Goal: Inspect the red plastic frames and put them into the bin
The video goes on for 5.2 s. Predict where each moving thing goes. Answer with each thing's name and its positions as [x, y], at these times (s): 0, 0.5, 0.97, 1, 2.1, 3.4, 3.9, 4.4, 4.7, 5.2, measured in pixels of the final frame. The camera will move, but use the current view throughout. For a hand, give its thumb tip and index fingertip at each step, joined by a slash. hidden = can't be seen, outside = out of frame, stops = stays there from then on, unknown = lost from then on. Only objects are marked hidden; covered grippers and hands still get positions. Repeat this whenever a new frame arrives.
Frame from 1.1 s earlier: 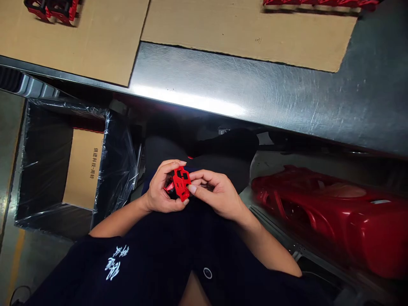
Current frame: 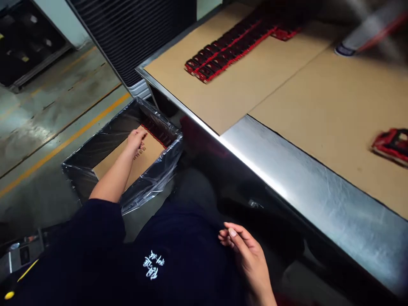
left hand: [148, 130]/[146, 131] [164, 152]/[160, 155] unknown
right hand: [230, 228]/[223, 224] [222, 217]/[221, 215] [214, 212]/[214, 211] [213, 213]/[212, 211] [229, 250]/[237, 244] [261, 260]/[239, 250] [266, 252]/[239, 243] [241, 251]/[236, 246] [235, 248]/[232, 245] [247, 249]/[244, 242]

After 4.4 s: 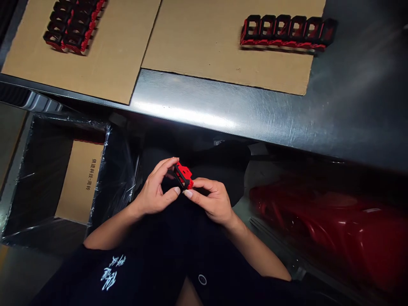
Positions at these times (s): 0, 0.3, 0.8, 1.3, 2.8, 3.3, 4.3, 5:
red and black plastic frame: [182, 176] [182, 177] [183, 182] [185, 186] [179, 194] [181, 203] [182, 207] [181, 206]
left hand: [180, 189]/[179, 159] [190, 198]/[180, 157] [186, 192]/[173, 161] [187, 192]/[171, 182] [186, 205]/[178, 180] [186, 209]/[184, 189] [188, 215]/[184, 191] [186, 217]/[182, 191]
right hand: [184, 191]/[184, 190] [183, 192]/[181, 191] [193, 186]/[187, 183] [183, 191]/[183, 182] [183, 193]/[176, 191] [187, 198]/[185, 209] [190, 203]/[186, 215] [189, 205]/[185, 215]

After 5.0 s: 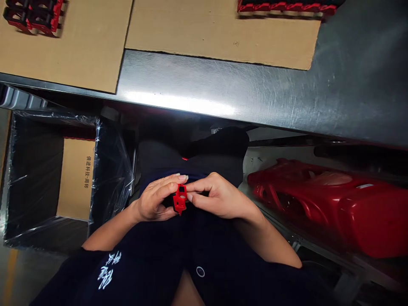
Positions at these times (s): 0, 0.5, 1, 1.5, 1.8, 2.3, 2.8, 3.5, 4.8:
red and black plastic frame: [180, 199] [179, 197] [170, 187] [170, 188] [172, 191] [167, 187] [164, 185] [163, 179] [87, 153]
left hand: [185, 209]/[179, 184] [186, 209]/[178, 181] [180, 208]/[165, 168] [181, 207]/[168, 172] [182, 204]/[171, 176] [181, 206]/[168, 167] [182, 205]/[168, 166] [177, 199]/[166, 166] [98, 147]/[99, 152]
right hand: [188, 197]/[184, 207] [187, 195]/[180, 204] [190, 193]/[170, 185] [182, 192]/[171, 188] [180, 190]/[171, 186] [179, 193]/[170, 187] [176, 193]/[173, 184] [176, 189]/[177, 174] [179, 163]/[179, 160]

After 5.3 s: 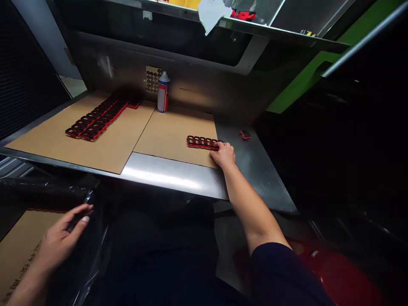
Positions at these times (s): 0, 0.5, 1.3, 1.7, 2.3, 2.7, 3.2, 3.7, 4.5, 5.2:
red and black plastic frame: [221, 145] [200, 178] [164, 243] [167, 240] [168, 242] [166, 235] [163, 240] [165, 243] [171, 250] [163, 248]
red and black plastic frame: [215, 144] [196, 179] [153, 245] [151, 243] [150, 248] [148, 244] [151, 247] [153, 250] [157, 256] [151, 252]
left hand: [87, 215]/[87, 204] [159, 225]/[157, 208] [162, 238]/[169, 236] [163, 241]/[157, 242] [160, 248]/[163, 243] [163, 253]/[162, 227] [168, 261]/[162, 222] [168, 258]/[158, 223] [174, 278]/[165, 228] [160, 259]/[166, 231]
right hand: [214, 151]/[214, 144] [195, 189]/[196, 188] [153, 267]/[158, 222] [157, 254]/[162, 221] [174, 244]/[167, 246] [165, 251]/[165, 253] [163, 254]/[160, 259] [168, 250]/[165, 236] [176, 246]/[168, 242] [163, 253]/[161, 251]

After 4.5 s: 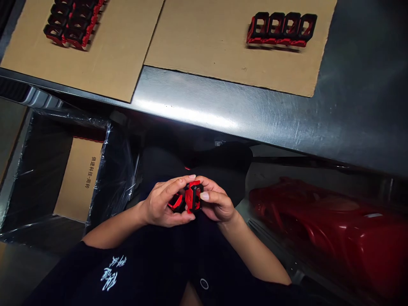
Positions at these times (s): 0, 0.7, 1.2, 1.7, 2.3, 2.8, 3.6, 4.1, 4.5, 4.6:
red and black plastic frame: [193, 196] [184, 190] [179, 192] [184, 201] [184, 204] [184, 206] [177, 197] [177, 194] stops
red and black plastic frame: [176, 201] [171, 191] [166, 197] [171, 204] [170, 208] [170, 209] [165, 199] [164, 196] [166, 199] [167, 199]
left hand: [195, 220]/[186, 178] [180, 201]/[189, 175] [184, 211]/[178, 173] [188, 210]/[184, 187] [187, 211]/[185, 189] [188, 215]/[186, 191] [185, 219]/[172, 179] [184, 212]/[172, 176] [184, 210]/[177, 176] [184, 210]/[178, 176]
right hand: [200, 195]/[191, 187] [184, 196]/[181, 194] [190, 193]/[184, 184] [187, 195]/[182, 195] [189, 199]/[179, 198] [190, 202]/[180, 201] [190, 199]/[177, 191] [184, 200]/[176, 198] stops

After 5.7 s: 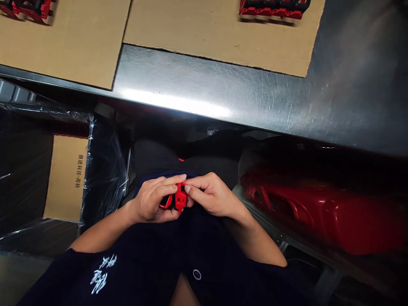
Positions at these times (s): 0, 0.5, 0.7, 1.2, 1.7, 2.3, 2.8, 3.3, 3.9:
red and black plastic frame: [180, 197] [174, 191] [173, 191] [179, 199] [180, 202] [180, 203] stops
red and black plastic frame: [166, 201] [159, 194] [158, 195] [166, 204] [167, 208] stops
left hand: [183, 209]/[181, 187] [180, 210]/[174, 173] [179, 210]/[172, 173] [179, 204]/[178, 195] [179, 207]/[178, 200] stops
right hand: [186, 188]/[186, 204] [187, 191]/[170, 185] [183, 193]/[169, 187] [182, 188]/[179, 196] [189, 192]/[191, 206] [184, 192]/[184, 206] [186, 194]/[185, 208] stops

